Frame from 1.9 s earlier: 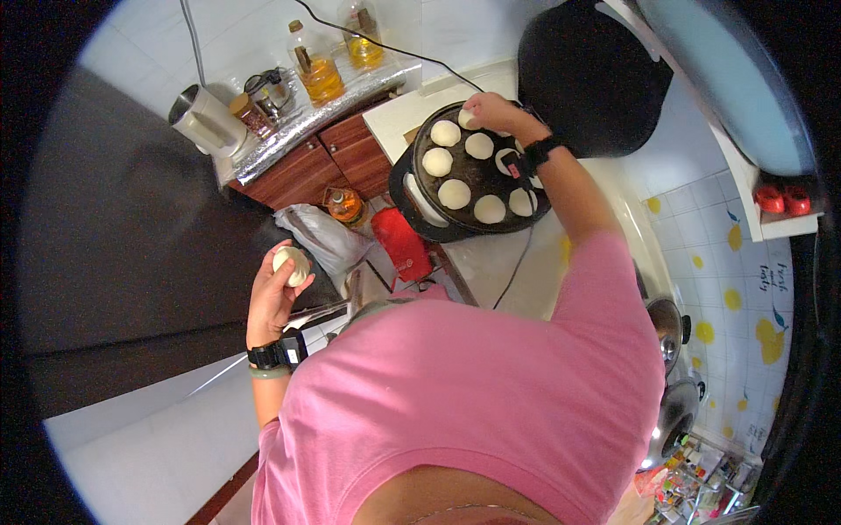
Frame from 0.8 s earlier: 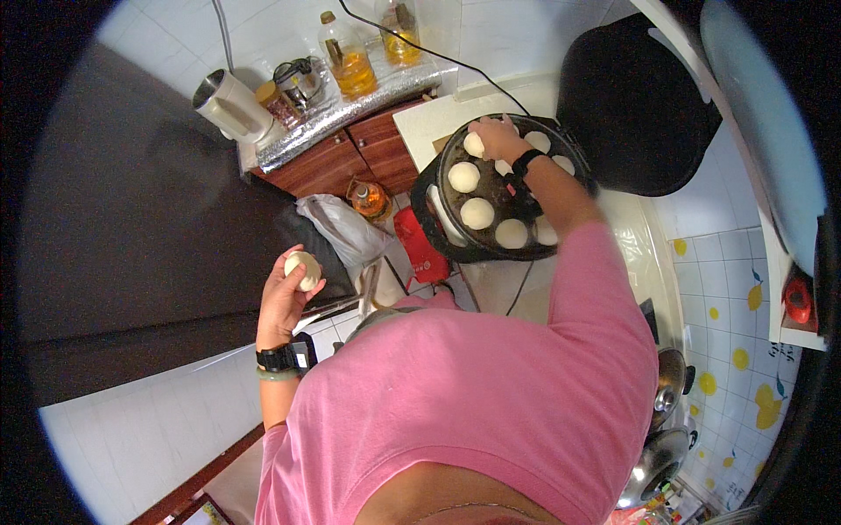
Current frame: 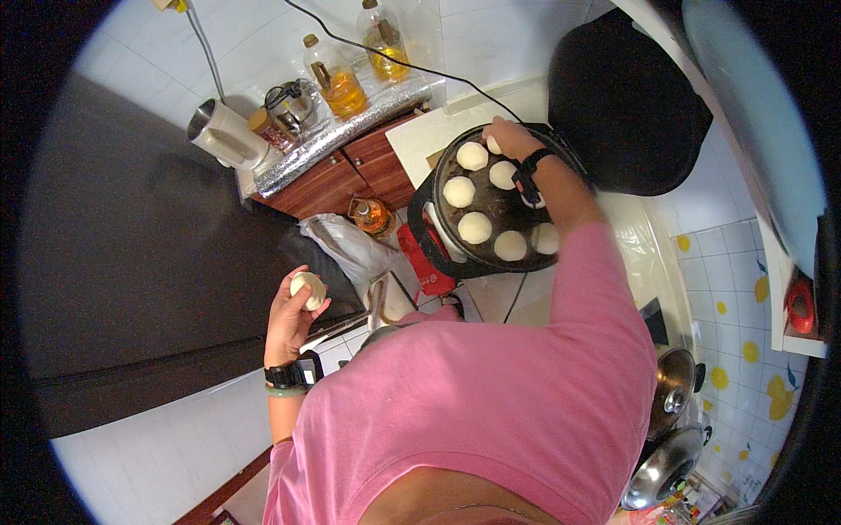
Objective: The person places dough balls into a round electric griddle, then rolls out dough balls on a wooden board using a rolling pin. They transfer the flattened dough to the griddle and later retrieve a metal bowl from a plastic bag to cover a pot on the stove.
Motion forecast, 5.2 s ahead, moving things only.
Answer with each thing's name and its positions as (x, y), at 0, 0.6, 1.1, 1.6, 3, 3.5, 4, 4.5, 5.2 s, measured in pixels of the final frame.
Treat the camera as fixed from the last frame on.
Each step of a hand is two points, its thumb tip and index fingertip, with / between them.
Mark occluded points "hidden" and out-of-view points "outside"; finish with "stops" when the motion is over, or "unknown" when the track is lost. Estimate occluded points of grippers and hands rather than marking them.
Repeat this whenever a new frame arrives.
left hand: (306, 283)/(305, 268) (307, 284)/(306, 269) (308, 284)/(307, 268) (308, 284)/(307, 268) (306, 279)/(308, 262) (312, 279)/(312, 264) (312, 279)/(313, 265) (310, 281)/(312, 264) (321, 278)/(323, 261)
right hand: (499, 143)/(488, 137) (500, 146)/(492, 132) (501, 145)/(488, 133) (528, 164)/(529, 140) (554, 166)/(560, 155) (547, 171)/(554, 155) (551, 162)/(554, 149) (569, 184)/(568, 164) (482, 202)/(480, 178)

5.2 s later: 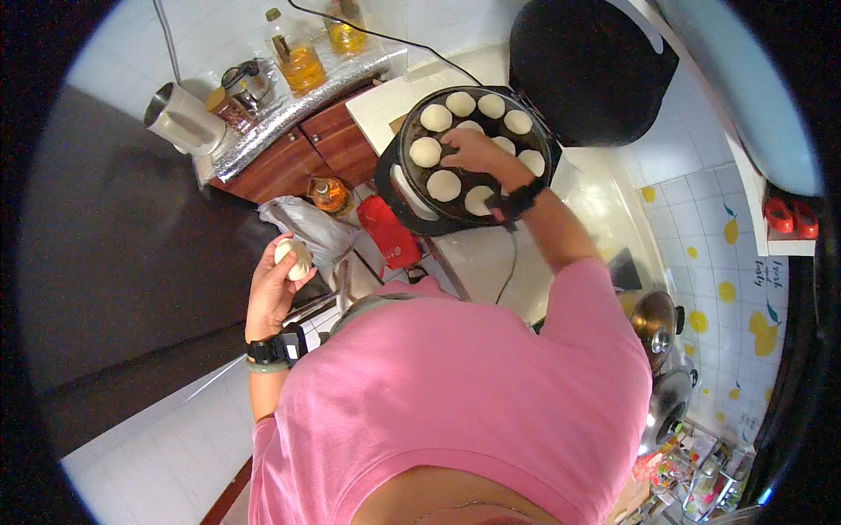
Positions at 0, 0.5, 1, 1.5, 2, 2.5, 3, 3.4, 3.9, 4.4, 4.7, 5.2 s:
round dough ball: (480, 201) (480, 201) (480, 201) (480, 201) (480, 201) (480, 201) (480, 201) (480, 201) (478, 201) (462, 198) stops
round dough ball: (444, 185) (444, 185) (444, 185) (444, 185) (439, 187) (429, 172) stops
round dough ball: (292, 260) (284, 276) (284, 273) (283, 272) (283, 270) (281, 272) (280, 271) (280, 269) (285, 264) stops
left hand: (292, 251)/(291, 233) (282, 269)/(281, 251) (283, 266)/(282, 250) (281, 265)/(281, 249) (280, 263)/(279, 247) (279, 265)/(278, 248) (278, 263)/(278, 247) (277, 261)/(277, 245) (283, 256)/(284, 240) stops
right hand: (447, 164)/(444, 141) (419, 154)/(429, 132) (424, 162)/(433, 136) (430, 159)/(440, 139) (449, 200)/(433, 176) (440, 182)/(436, 160) (439, 189)/(436, 162) (446, 184)/(440, 156) (487, 211)/(471, 188) (471, 205)/(459, 183) stops

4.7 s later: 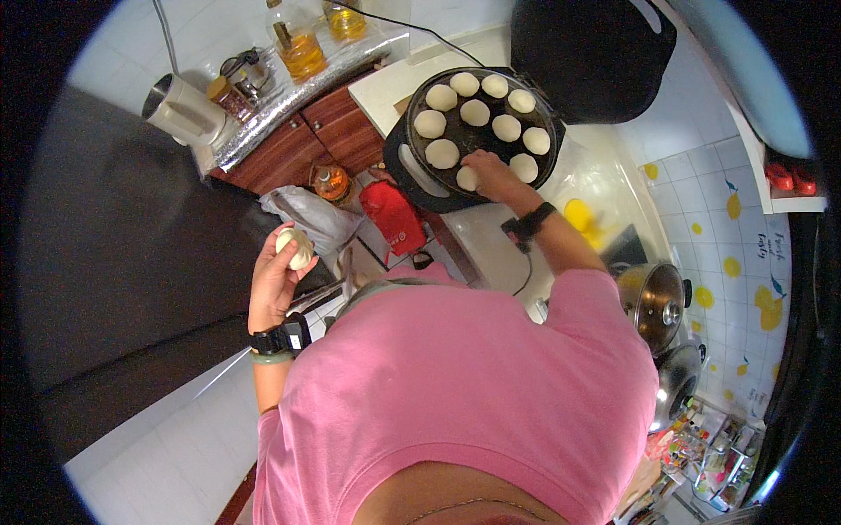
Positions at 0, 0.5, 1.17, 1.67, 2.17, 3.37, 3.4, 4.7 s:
round dough ball: (536, 140) (536, 140) (536, 140) (536, 140) (536, 140) (536, 140) (536, 140) (526, 160)
round dough ball: (523, 168) (523, 168) (523, 168) (518, 168) (502, 179) stops
right hand: (478, 183)/(465, 165) (476, 183)/(463, 166) (486, 173)/(471, 158) (517, 186)/(516, 155) (509, 189)/(497, 168) (502, 187)/(501, 161) (504, 185)/(504, 158) (527, 175)/(523, 147)

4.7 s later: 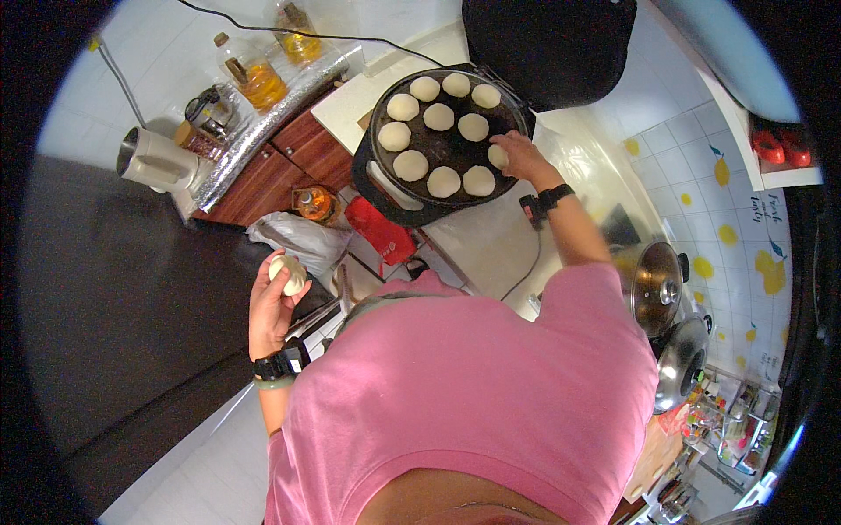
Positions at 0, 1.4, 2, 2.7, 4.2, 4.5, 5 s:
round dough ball: (286, 274) (320, 229) (406, 182) (436, 147) stops
left hand: (284, 266)/(284, 251) (340, 235)/(329, 208) (382, 215)/(370, 170) (344, 248)/(333, 222) (342, 250)/(334, 227) stops
right hand: (503, 170)/(495, 142) (419, 203)/(401, 188) (401, 184)/(395, 166) (440, 149)/(438, 131) (437, 120)/(434, 104) (443, 117)/(435, 104) (478, 141)/(463, 117)

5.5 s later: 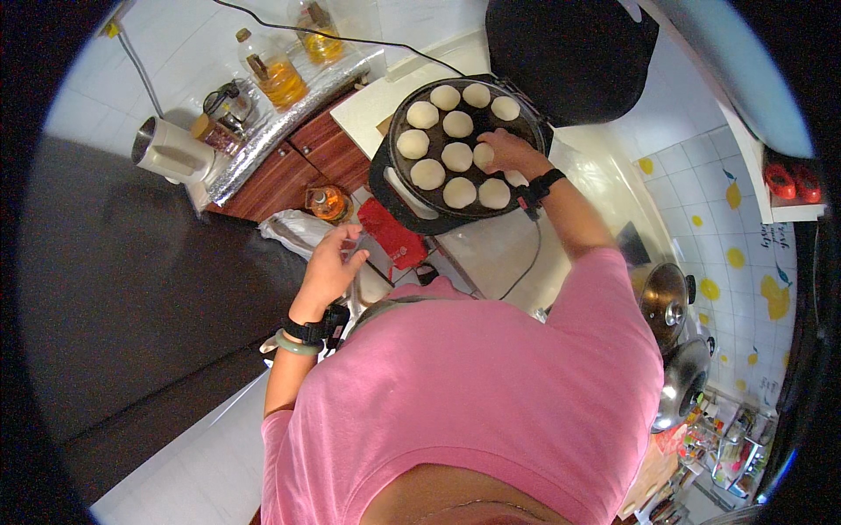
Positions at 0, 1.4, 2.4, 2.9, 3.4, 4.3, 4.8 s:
left hand: (363, 254)/(357, 231) (365, 253)/(360, 229) (375, 257)/(372, 230) (449, 340)/(464, 322) (547, 439)/(561, 432) (626, 489)/(626, 483) (618, 486)/(625, 478)
right hand: (489, 171)/(481, 143) (468, 146)/(457, 134) (518, 137)/(522, 116) (526, 350)/(530, 346) (550, 481)/(553, 476) outside (600, 521)/(601, 518)

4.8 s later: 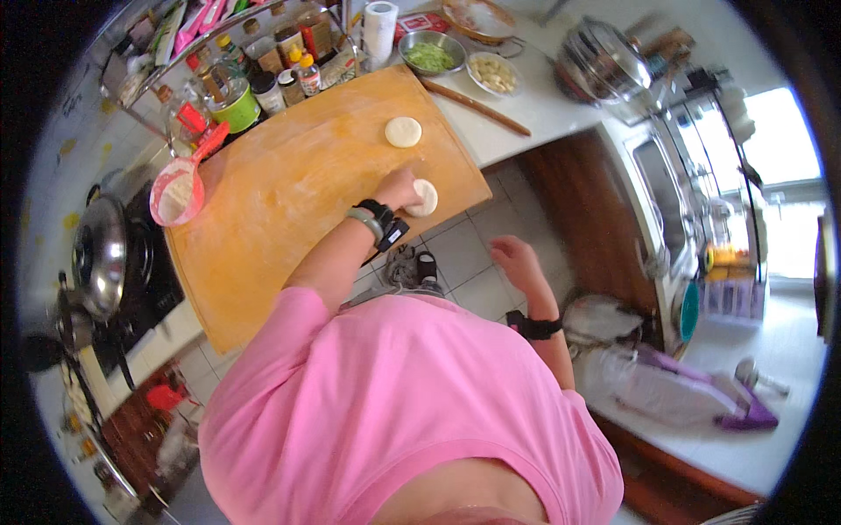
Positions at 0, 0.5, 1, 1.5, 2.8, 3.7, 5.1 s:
flat dough disc: (420, 198) (345, 212) (334, 227) (336, 226) (339, 230) (344, 229) (346, 233)
wooden rolling pin: (476, 106) (476, 106) (476, 106) (476, 106) (380, 195) (362, 201) (365, 204)
left hand: (420, 204)/(411, 186) (340, 219)/(324, 213) (305, 281)/(291, 276) (297, 301)/(286, 298) (296, 258)/(272, 242) (299, 226)/(275, 207) (304, 207)/(278, 187)
right hand: (492, 252)/(492, 244) (425, 183)/(423, 181) (326, 247)/(304, 213) (331, 242)/(306, 219) (447, 194)/(434, 180) (362, 178)/(357, 144) (366, 178)/(365, 143)

